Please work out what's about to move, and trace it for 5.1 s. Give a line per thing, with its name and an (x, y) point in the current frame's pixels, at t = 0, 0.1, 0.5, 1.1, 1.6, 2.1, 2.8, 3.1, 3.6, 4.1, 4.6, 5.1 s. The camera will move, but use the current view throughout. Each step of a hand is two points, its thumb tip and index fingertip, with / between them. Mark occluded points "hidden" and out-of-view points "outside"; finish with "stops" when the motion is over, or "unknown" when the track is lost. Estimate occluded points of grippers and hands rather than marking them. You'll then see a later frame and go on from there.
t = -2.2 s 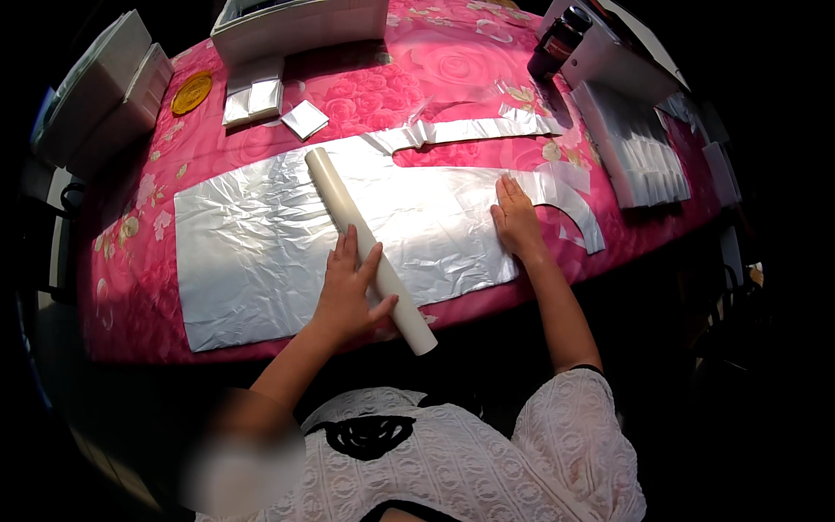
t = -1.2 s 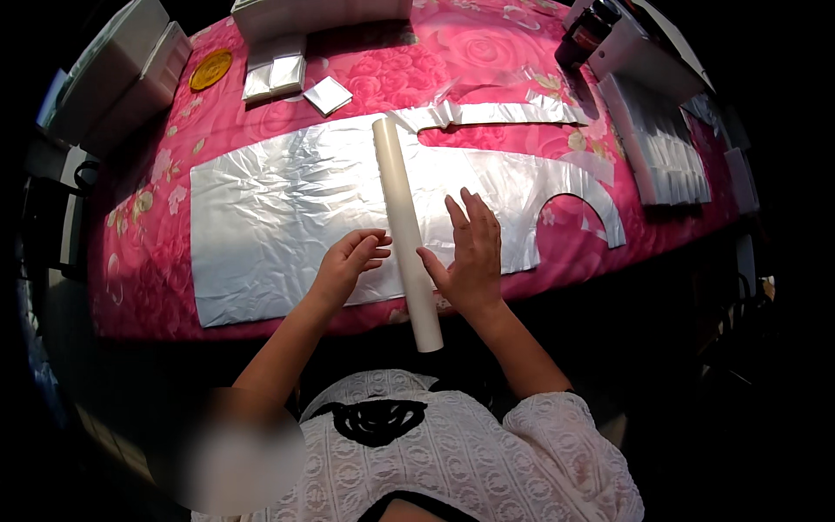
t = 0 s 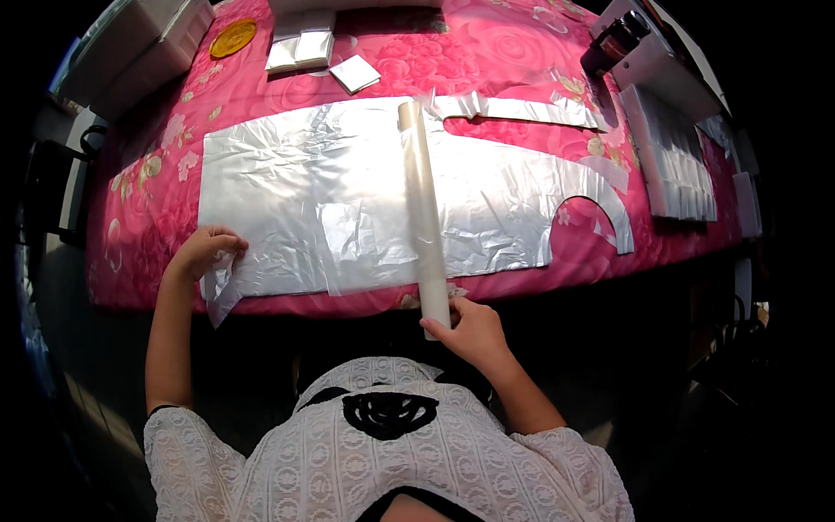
white plastic pipe: (425, 218) (423, 219) (437, 219) (433, 223) (439, 222) (439, 222) (369, 229) (272, 237) (229, 238) (277, 189) (323, 214) (332, 216)
thin translucent plastic apron: (346, 202) (343, 200) (327, 200) (327, 200) (318, 197) (326, 202) (315, 206) (269, 209) (230, 208) (278, 152) (326, 169) (338, 176)
left hand: (236, 243)/(240, 246) (221, 246)/(225, 245) (341, 219)/(355, 189) (419, 240)/(414, 198) (424, 240)/(418, 199) (428, 247)/(422, 200) (279, 312)/(271, 268) (228, 346)/(229, 311) (260, 332)/(234, 315) (292, 322)/(293, 299) (333, 342)/(342, 318) (324, 332)/(349, 316)
right hand: (425, 325)/(447, 314) (424, 320)/(441, 315) (438, 321)/(447, 317) (434, 199)/(443, 206) (450, 50)/(436, 42) (231, 279)/(233, 227) (334, 314)/(310, 272) (278, 281)/(253, 245) (199, 261)/(188, 227) (230, 198)/(251, 169) (285, 222)/(298, 191) (298, 242)/(311, 215)

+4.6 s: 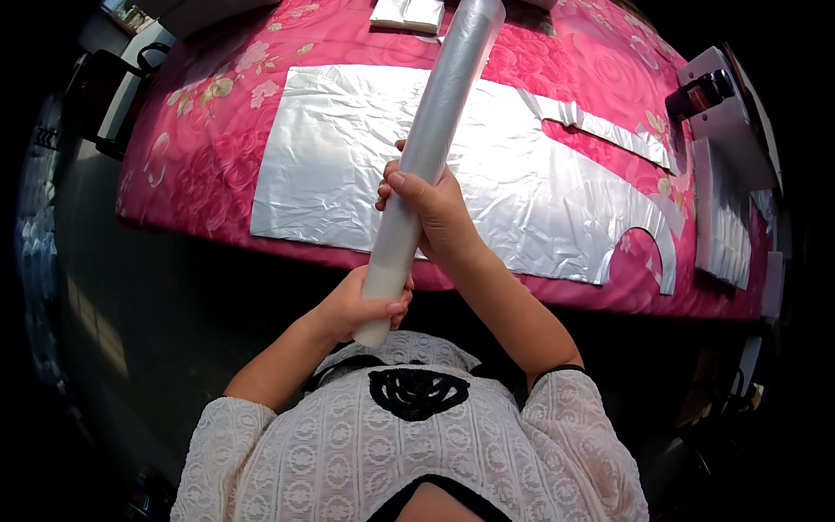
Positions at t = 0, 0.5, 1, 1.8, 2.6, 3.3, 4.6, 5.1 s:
white plastic pipe: (419, 176) (426, 181) (408, 244) (388, 270) (436, 200) (452, 202) (467, 111) (467, 111)
thin translucent plastic apron: (433, 133) (439, 144) (431, 206) (437, 210) (458, 186) (460, 185) (449, 203) (451, 209)
left hand: (401, 309)/(411, 287) (394, 298)/(417, 286) (373, 276)/(393, 294) (346, 344)/(362, 329) (410, 250)/(426, 214) (437, 304)/(453, 250) (416, 287)/(439, 268) (426, 243)/(447, 211)
right hand: (392, 173)/(399, 146) (391, 198)/(403, 174) (454, 143)/(459, 143) (504, 131)/(504, 135) (503, 115)/(503, 116) (480, 220)/(477, 188) (465, 240)/(441, 215) (470, 232)/(460, 216)

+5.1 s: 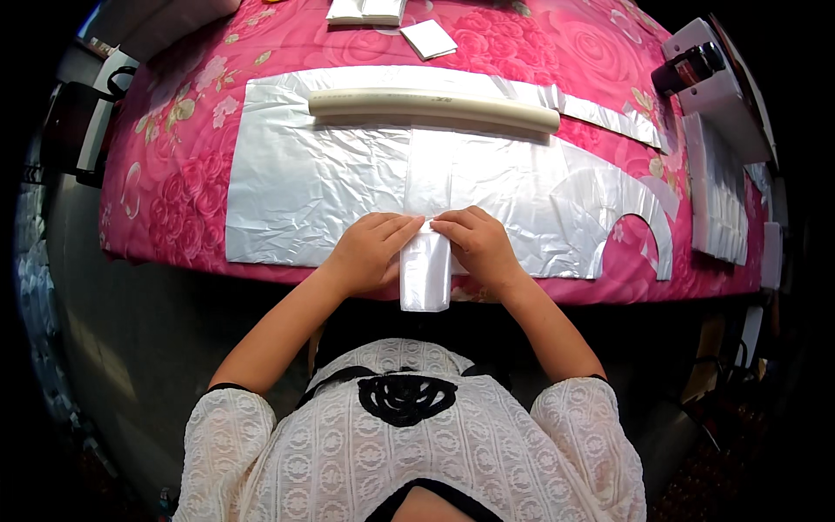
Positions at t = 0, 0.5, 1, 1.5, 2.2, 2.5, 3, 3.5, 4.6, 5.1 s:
white plastic pipe: (434, 107) (434, 107) (434, 107) (434, 107) (434, 107) (434, 107) (434, 107) (434, 107) (439, 111) (433, 211)
thin translucent plastic apron: (427, 215) (430, 179) (429, 168) (434, 192) (434, 184) (444, 184) (435, 184) (408, 211) (431, 40) (431, 40)
left hand: (405, 253)/(422, 217) (430, 236)/(426, 183) (424, 224)/(427, 177) (411, 238)/(432, 208) (421, 187)/(394, 152) (442, 209)/(434, 152) (413, 210)/(393, 163) (370, 296)/(383, 296) (357, 302)/(364, 286) (438, 256)/(431, 188)
right hand: (450, 236)/(437, 220) (442, 189)/(446, 203) (445, 198)/(432, 166) (456, 212)/(439, 204) (452, 190)/(454, 202) (454, 191)/(456, 205) (482, 211)/(494, 199) (372, 242)/(375, 200) (447, 98)/(457, 81) (477, 249)/(485, 208)

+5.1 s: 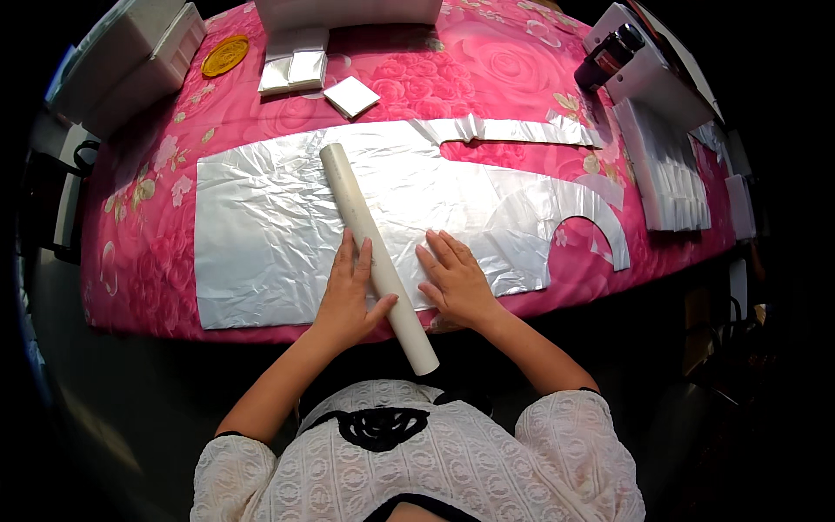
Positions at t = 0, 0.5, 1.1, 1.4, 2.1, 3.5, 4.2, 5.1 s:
white plastic pipe: (376, 258) (391, 254) (389, 256) (389, 256) (389, 256) (436, 244) stops
thin translucent plastic apron: (385, 224) (399, 225) (392, 223) (396, 225) (392, 230) (409, 228) stops
left hand: (388, 298)/(368, 238) (413, 294)/(390, 232) (295, 262)/(267, 220) (291, 263)/(267, 221) (289, 262)/(267, 221) (456, 294)/(456, 246) stops
right hand: (425, 285)/(425, 246) (580, 197)/(588, 179) (478, 136)/(460, 108) (492, 126)/(486, 112) (617, 138)/(621, 122) (571, 214)/(578, 195) (594, 223)/(602, 222) (586, 215)/(592, 200)

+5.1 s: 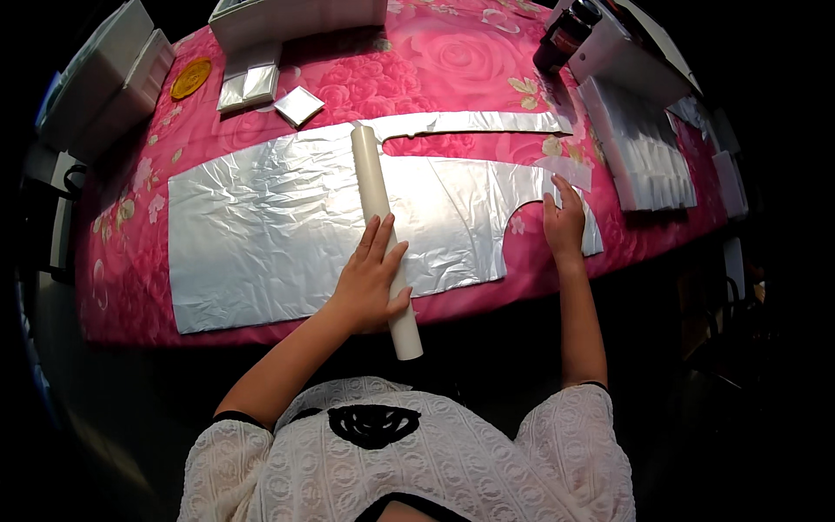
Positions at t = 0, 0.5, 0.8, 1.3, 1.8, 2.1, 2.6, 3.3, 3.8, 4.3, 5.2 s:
white plastic pipe: (385, 240) (382, 244) (383, 245) (383, 244) (383, 245) (391, 246) (389, 247) (391, 244) (391, 244) (391, 247) (224, 286)
thin translucent plastic apron: (355, 227) (355, 227) (354, 229) (344, 227) (300, 232) (281, 233) (281, 233) (282, 233) (287, 231) (261, 237) (217, 247)
left hand: (403, 291)/(402, 247) (400, 292)/(396, 254) (401, 291)/(400, 254) (348, 262)/(354, 265) (187, 267)/(188, 255) (332, 261)/(332, 229) (377, 268)/(367, 226) (380, 269)/(371, 227) (386, 279)/(375, 228) (362, 350)/(351, 290) (228, 365)/(226, 348)
right hand: (549, 200)/(555, 183) (562, 203)/(567, 189) (571, 205)/(575, 204) (360, 316)/(361, 295) (394, 341)/(408, 335) (399, 340)/(410, 336) (375, 216)/(398, 226) (566, 69)/(543, 55) (179, 297)/(187, 247) (400, 281)/(383, 241) (203, 312)/(194, 292)

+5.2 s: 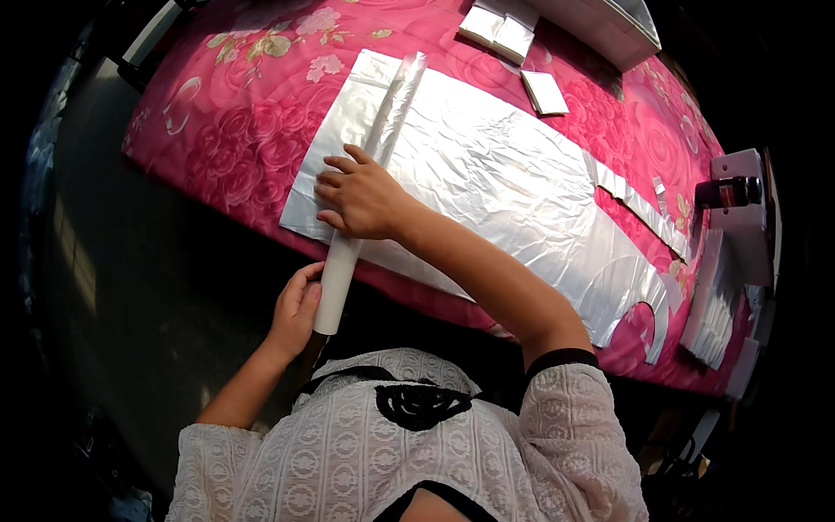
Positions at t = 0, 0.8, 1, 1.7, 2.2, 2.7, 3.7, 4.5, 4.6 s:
white plastic pipe: (360, 198) (433, 182) (450, 189) (471, 206) (477, 213) (476, 225) (416, 275) (444, 273) (464, 249)
thin translucent plastic apron: (374, 154) (458, 142) (474, 148) (498, 171) (503, 178) (507, 198) (448, 257) (508, 220) (496, 220)
left hand: (321, 288)/(323, 265) (408, 306)/(410, 272) (432, 320)/(433, 286) (449, 330)/(448, 304) (438, 343)/(461, 325) (436, 278)/(440, 285) (381, 325)/(376, 320) (382, 276)/(404, 247) (424, 251)/(450, 223)
right hand: (324, 215)/(321, 184) (441, 145)/(426, 133) (465, 188)/(450, 181) (467, 275)/(468, 273) (472, 295)/(456, 270) (434, 295)/(450, 260) (523, 185)/(523, 192) (574, 161)/(569, 162) (561, 158)/(557, 159)

